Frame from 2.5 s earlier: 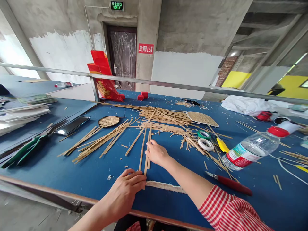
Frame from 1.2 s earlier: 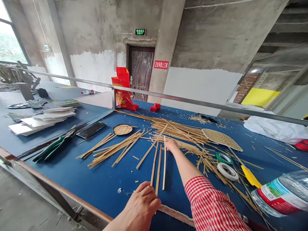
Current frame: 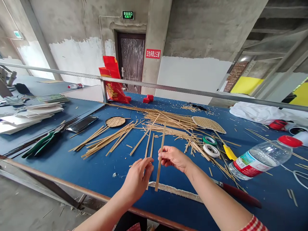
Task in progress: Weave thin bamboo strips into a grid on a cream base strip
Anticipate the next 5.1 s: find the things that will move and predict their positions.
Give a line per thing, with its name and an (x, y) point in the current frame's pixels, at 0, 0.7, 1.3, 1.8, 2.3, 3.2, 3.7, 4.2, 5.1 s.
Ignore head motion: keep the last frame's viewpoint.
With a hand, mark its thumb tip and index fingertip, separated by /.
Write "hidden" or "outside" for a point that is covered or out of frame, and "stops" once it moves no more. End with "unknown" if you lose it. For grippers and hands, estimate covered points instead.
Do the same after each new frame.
thin bamboo strip: (161, 158) (157, 157) (155, 159) (157, 157) (156, 156) (156, 158) (158, 144) (157, 141) (166, 134)
left hand: (152, 165)/(155, 163) (140, 175)/(151, 175) (148, 182)/(157, 183) (140, 176)/(151, 176) (140, 181)/(157, 178) (143, 183)/(158, 179) (141, 141)/(149, 139) (148, 138)/(151, 139) (155, 147)/(154, 150)
right hand: (157, 155)/(159, 155) (153, 156)/(157, 157) (153, 157)/(155, 158) (155, 156)/(157, 157) (154, 157)/(156, 158) (155, 157)/(156, 158) (155, 145)/(156, 145) (154, 139)/(155, 140) (164, 127)/(165, 131)

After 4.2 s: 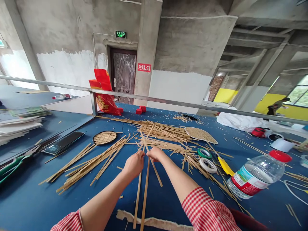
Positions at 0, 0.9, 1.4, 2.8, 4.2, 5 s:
thin bamboo strip: (151, 159) (158, 151) (168, 160) stops
thin bamboo strip: (146, 189) (146, 189) (145, 190) (149, 182) (145, 183) (144, 186)
left hand: (142, 157)/(145, 157) (149, 167)/(148, 172) (138, 151)/(140, 154) (146, 155)/(145, 160) (121, 223)/(143, 226) (134, 216)/(151, 217)
right hand: (148, 156)/(150, 157) (158, 142)/(159, 146) (149, 157)/(151, 159) (151, 158)/(153, 161) (144, 161)/(147, 165) (152, 154)/(153, 153)

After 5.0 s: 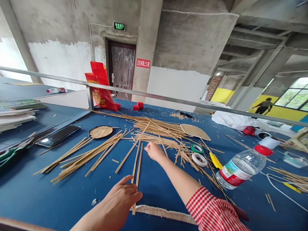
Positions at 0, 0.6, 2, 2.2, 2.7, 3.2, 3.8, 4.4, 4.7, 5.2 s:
thin bamboo strip: hidden hidden (167, 127) (154, 147) (148, 155) (151, 165) (154, 167) (154, 167) (147, 174) (146, 176)
thin bamboo strip: hidden hidden (169, 126) (156, 144) (158, 143) (163, 160) (153, 162) (147, 168) (146, 169) (145, 170)
left hand: (128, 203)/(143, 204) (146, 153)/(152, 152) (146, 147)/(150, 148) (149, 141)/(152, 144) (150, 143)/(148, 148) (155, 153)/(152, 156) (142, 177)/(146, 180) (128, 205)/(142, 200) (125, 214)/(142, 209) (123, 218)/(144, 213)
right hand: (147, 148)/(148, 148) (163, 139)/(164, 138) (172, 136)/(171, 137) (158, 154)/(158, 153) (159, 153)/(160, 154) (157, 164)/(158, 162) (151, 167)/(156, 173) (145, 172)/(148, 179) (146, 173)/(148, 181) (144, 176)/(146, 185)

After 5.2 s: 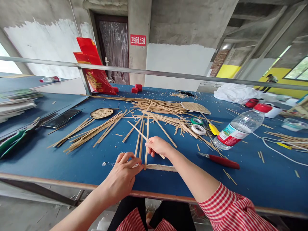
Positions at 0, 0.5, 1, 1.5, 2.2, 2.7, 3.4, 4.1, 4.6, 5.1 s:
thin bamboo strip: (146, 139) (145, 140) (159, 136) (156, 140) (155, 140) (153, 139) (150, 143) (150, 146) stops
left hand: (130, 172)/(148, 168) (134, 173)/(149, 167) (136, 170)/(149, 170) (135, 170)/(150, 168) (137, 171)/(153, 169) (140, 172)/(153, 170) (143, 171)/(154, 170) (140, 171)/(154, 172) (141, 168)/(156, 164) (140, 156)/(151, 149)
right hand: (146, 144)/(148, 150) (145, 145)/(147, 150) (154, 135)/(155, 138) (153, 142)/(156, 145) (153, 144)/(155, 148) (151, 145)/(153, 150) (151, 147)/(151, 144) (150, 150)/(148, 143) (150, 151)/(147, 143) (172, 124)/(172, 125)

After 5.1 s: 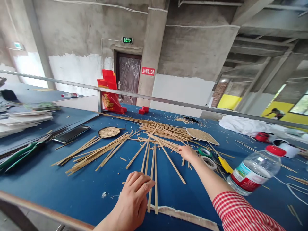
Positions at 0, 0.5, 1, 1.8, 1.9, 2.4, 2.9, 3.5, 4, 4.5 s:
wider bamboo strip: hidden (185, 153) (187, 165) (186, 161) (183, 166) (174, 175) (170, 179) (170, 177) (169, 177) (168, 178)
left hand: (146, 192)/(159, 184) (143, 187)/(155, 180) (149, 191)/(161, 188) (174, 180)/(171, 192) (174, 177)/(169, 189) (153, 190)/(164, 192) (153, 208)/(164, 214) (152, 208)/(164, 215) (156, 205)/(170, 204) (155, 213)/(170, 207)
right hand: (179, 153)/(179, 154) (184, 155)/(187, 156) (179, 178)/(182, 180) (173, 156)/(173, 160) (172, 158)/(171, 159) (168, 169)/(170, 172) (164, 174)/(166, 176) (164, 173)/(167, 175) (163, 174)/(166, 176) (162, 175)/(164, 176)

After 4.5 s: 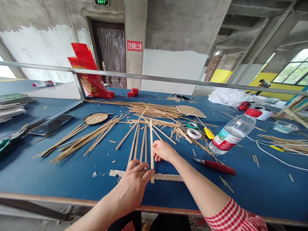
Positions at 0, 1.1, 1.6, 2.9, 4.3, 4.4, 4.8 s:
thin bamboo strip: hidden (162, 133) (168, 135) hidden (171, 127) stops
thin bamboo strip: hidden hidden hidden hidden (176, 115) (176, 117) (166, 128)
left hand: (143, 181)/(157, 174) (155, 172)/(159, 174) (157, 172)/(158, 174) (156, 166)/(159, 170) (158, 160)/(165, 161) (158, 160)/(165, 161) (159, 154)/(156, 162)
right hand: (151, 150)/(153, 151) (167, 137)/(165, 137) (170, 144)/(171, 144) (172, 125)/(168, 125) (172, 128)/(175, 129) (172, 128)/(174, 129) (167, 137)/(168, 138)

